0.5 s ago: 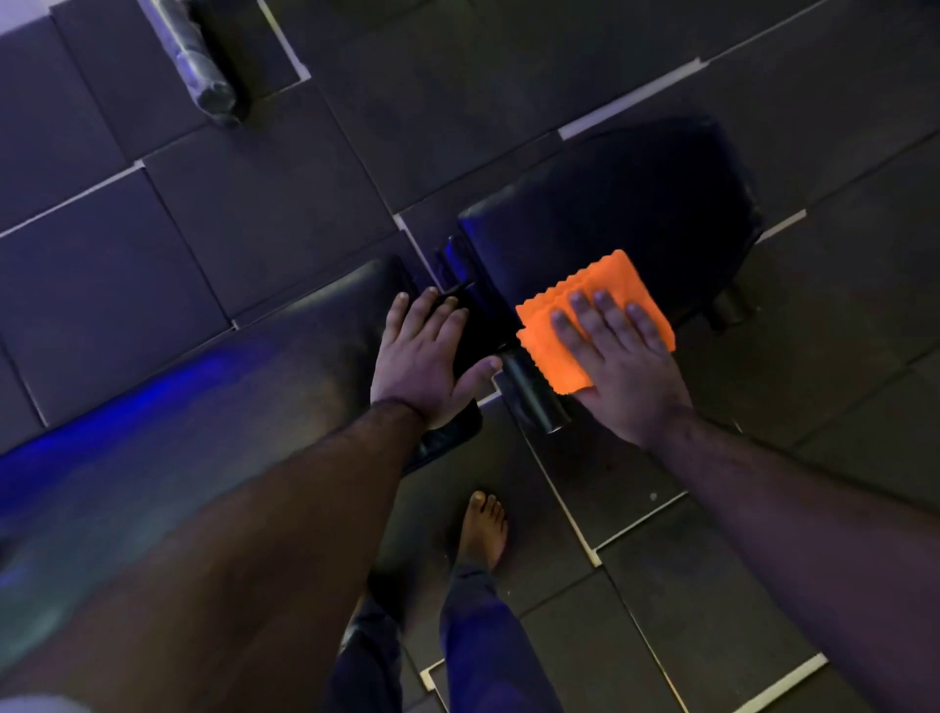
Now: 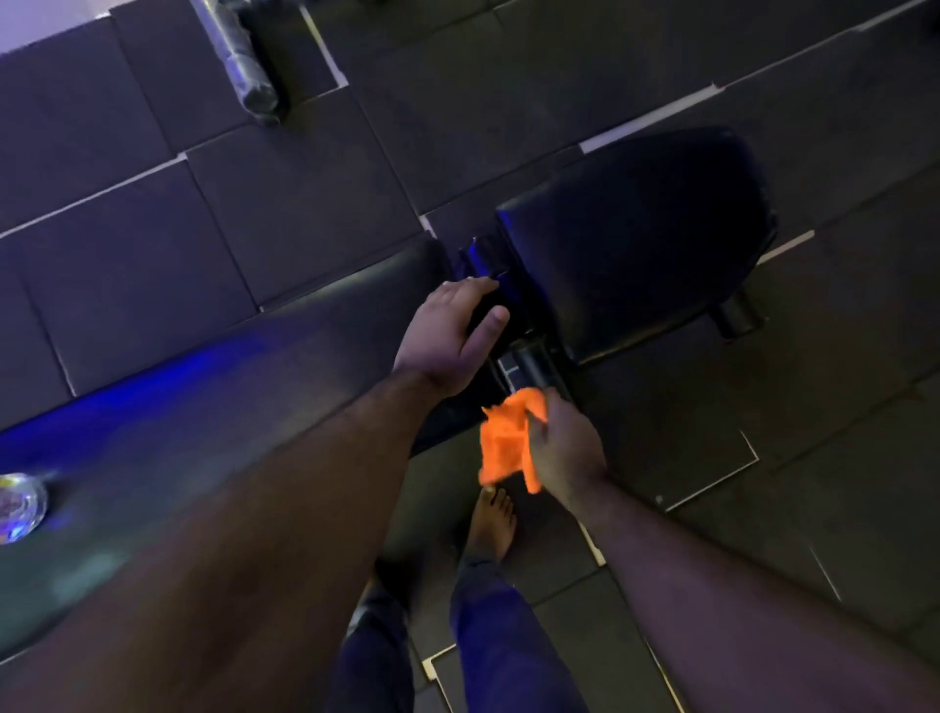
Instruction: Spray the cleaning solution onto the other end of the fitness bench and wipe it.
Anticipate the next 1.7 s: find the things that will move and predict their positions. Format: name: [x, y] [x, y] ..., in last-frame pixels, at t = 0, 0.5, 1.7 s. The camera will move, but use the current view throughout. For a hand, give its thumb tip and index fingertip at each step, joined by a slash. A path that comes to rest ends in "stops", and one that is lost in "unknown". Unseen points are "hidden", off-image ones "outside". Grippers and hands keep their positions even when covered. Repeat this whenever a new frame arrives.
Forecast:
orange cleaning cloth: [511, 438] [253, 373] outside
clear spray bottle with white and green nozzle: [15, 507] [15, 507] outside
left hand: [497, 308]/[489, 287] [101, 412]/[154, 396] outside
right hand: [529, 413]/[523, 403] [248, 410]/[266, 349] outside

